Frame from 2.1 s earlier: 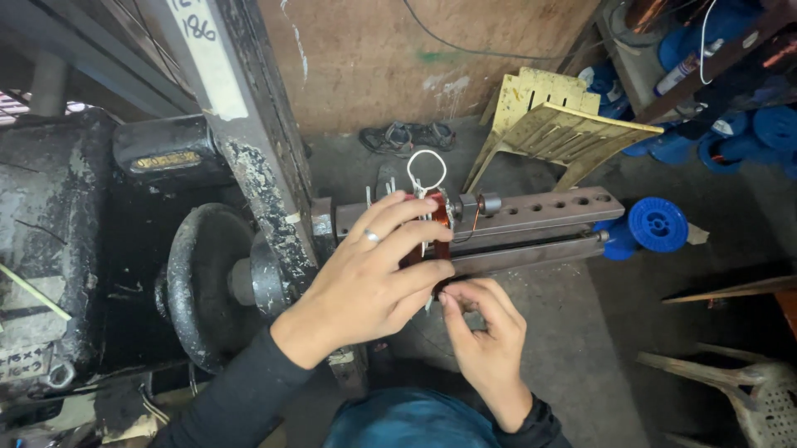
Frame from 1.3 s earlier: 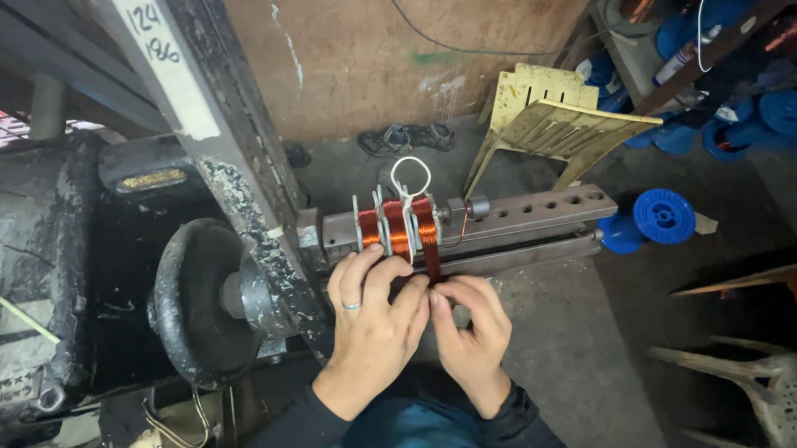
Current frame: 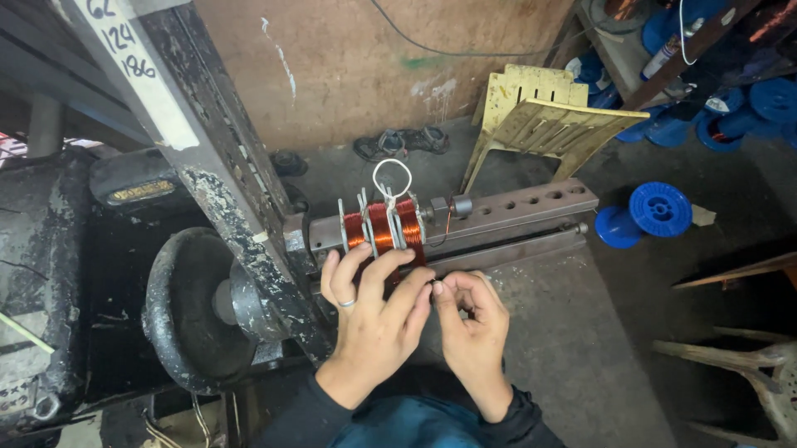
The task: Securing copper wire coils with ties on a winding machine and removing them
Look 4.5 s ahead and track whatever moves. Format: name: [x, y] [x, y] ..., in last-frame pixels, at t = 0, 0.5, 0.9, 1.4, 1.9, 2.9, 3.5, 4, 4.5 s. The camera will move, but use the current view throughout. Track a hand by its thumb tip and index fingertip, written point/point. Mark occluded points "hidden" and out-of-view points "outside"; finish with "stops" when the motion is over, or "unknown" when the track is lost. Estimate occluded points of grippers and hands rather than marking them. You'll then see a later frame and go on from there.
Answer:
short thin wire tie: [432, 283] [431, 273] [433, 273] [429, 274] [425, 276] [422, 276] [429, 270] [421, 270] [418, 273]
left hand: [424, 290]/[428, 277] [407, 253]/[424, 262] [419, 256]/[418, 260] [426, 272]/[427, 255] [428, 269]/[427, 254] [425, 271]/[427, 250] [415, 268]/[423, 261] [419, 263]/[409, 269] [421, 265]/[407, 268]
right hand: [440, 285]/[441, 288] [444, 274]/[443, 284] [444, 273]/[444, 286] [406, 315]/[405, 316] [429, 290]/[429, 283] [416, 289]/[429, 277] [436, 273]/[429, 274] [428, 275]/[427, 274] [416, 282]/[419, 288]

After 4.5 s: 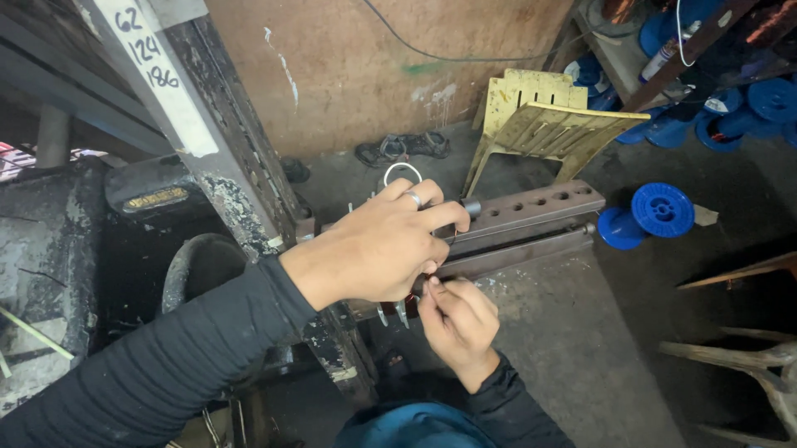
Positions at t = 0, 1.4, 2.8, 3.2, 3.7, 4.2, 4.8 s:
left hand: [432, 268]/[419, 272] [443, 265]/[436, 257] [433, 283]/[427, 270] [433, 283]/[427, 269] [432, 284]/[427, 265] [434, 306]/[425, 272] [418, 302]/[425, 275]
right hand: [427, 285]/[431, 290] [432, 284]/[431, 275] [447, 292]/[444, 259] [444, 284]/[433, 257] [442, 279]/[425, 254] [497, 210]/[483, 190] [494, 226]/[501, 229]

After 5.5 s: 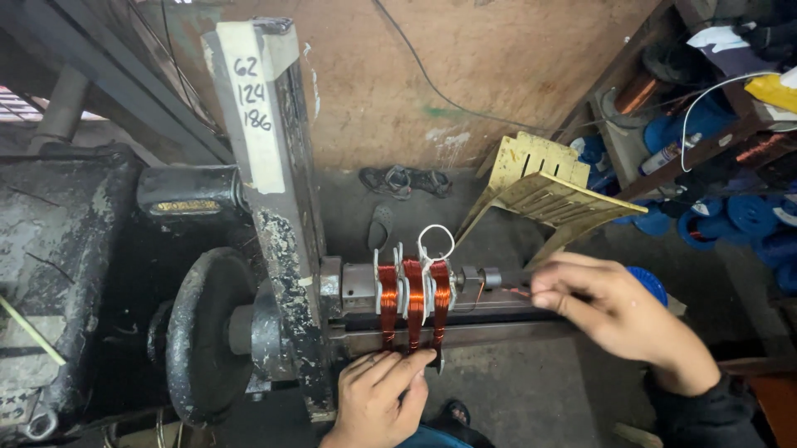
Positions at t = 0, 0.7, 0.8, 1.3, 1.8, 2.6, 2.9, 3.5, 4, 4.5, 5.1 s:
loose copper wire end: [513, 291] [523, 290] [525, 313] [544, 311] hidden hidden [462, 249] [452, 215] [452, 235] [466, 179] [475, 198]
left hand: [417, 368]/[431, 353] [421, 382]/[437, 372] [421, 381]/[437, 371] [419, 344]/[436, 332] [464, 237]/[441, 252] [429, 222]/[440, 229] [446, 216]/[450, 209] [448, 215]/[452, 208] [444, 216]/[448, 212] [460, 195]/[463, 184] [428, 260]/[439, 245]
right hand: [538, 298]/[537, 299] [546, 269]/[548, 279] [580, 313]/[579, 315] [598, 318]/[595, 324] [539, 320]/[542, 316] [531, 321]/[534, 325] [517, 249]/[510, 235] [458, 211]/[453, 220] [479, 258]/[455, 263] [474, 181]/[461, 147] [483, 204]/[495, 188]

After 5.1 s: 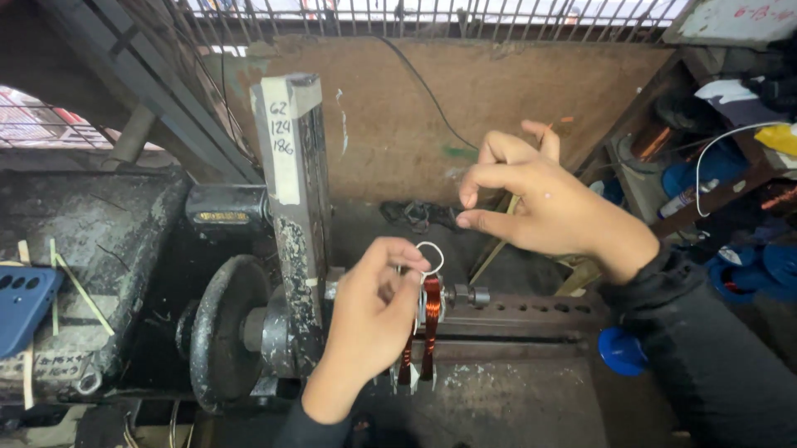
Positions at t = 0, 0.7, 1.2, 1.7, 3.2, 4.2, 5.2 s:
loose copper wire end: [455, 220] [453, 229] [445, 227] [455, 250] [442, 274] stops
left hand: [413, 273]/[423, 260] [435, 278]/[445, 248] [432, 262]/[443, 251] [436, 293]/[454, 278] [428, 301]/[456, 268] [430, 309]/[455, 269] [433, 290]/[454, 274]
right hand: [462, 226]/[472, 213] [460, 221]/[468, 224] [508, 237]/[489, 202] [466, 244]/[472, 241] [477, 314]/[479, 315] [469, 321]/[472, 317] [461, 275]/[464, 283]

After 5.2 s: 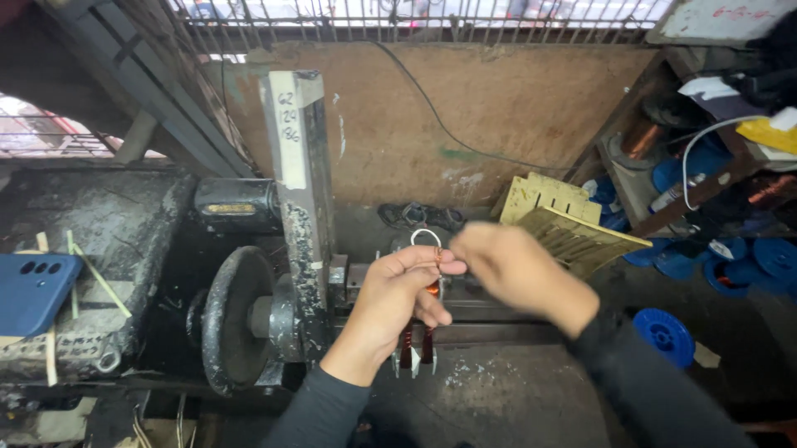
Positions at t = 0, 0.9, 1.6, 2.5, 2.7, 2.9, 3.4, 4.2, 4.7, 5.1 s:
left hand: [434, 271]/[453, 257] [429, 268]/[448, 267] [444, 268]/[459, 259] [442, 264]/[460, 261] [442, 268]/[460, 268] [448, 271]/[458, 272] [438, 255]/[434, 251] [439, 276]/[441, 274] [438, 269]/[442, 269] [432, 271]/[436, 275]
right hand: [460, 258]/[462, 265] [453, 268]/[435, 251] [445, 285]/[432, 251] [439, 278]/[443, 247] [439, 281]/[443, 251] [442, 280]/[441, 253] [441, 270]/[445, 243] [446, 258]/[444, 245] stops

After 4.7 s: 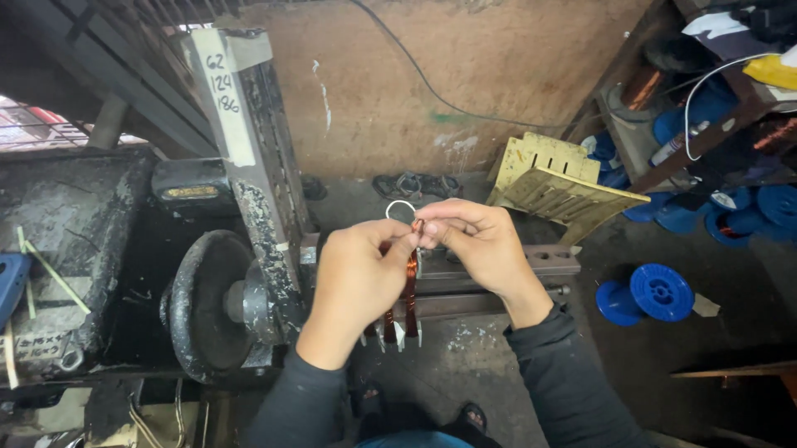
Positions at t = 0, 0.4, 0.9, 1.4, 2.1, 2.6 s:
left hand: [414, 240]/[419, 239] [408, 243]/[413, 246] [399, 245]/[415, 241] [415, 250]/[417, 245] [414, 245]/[419, 234] [404, 237]/[416, 231]
right hand: [423, 227]/[417, 216] [425, 228]/[421, 220] [426, 228]/[421, 211] [425, 227]/[422, 212] [430, 223]/[421, 211] [440, 219]/[433, 197]

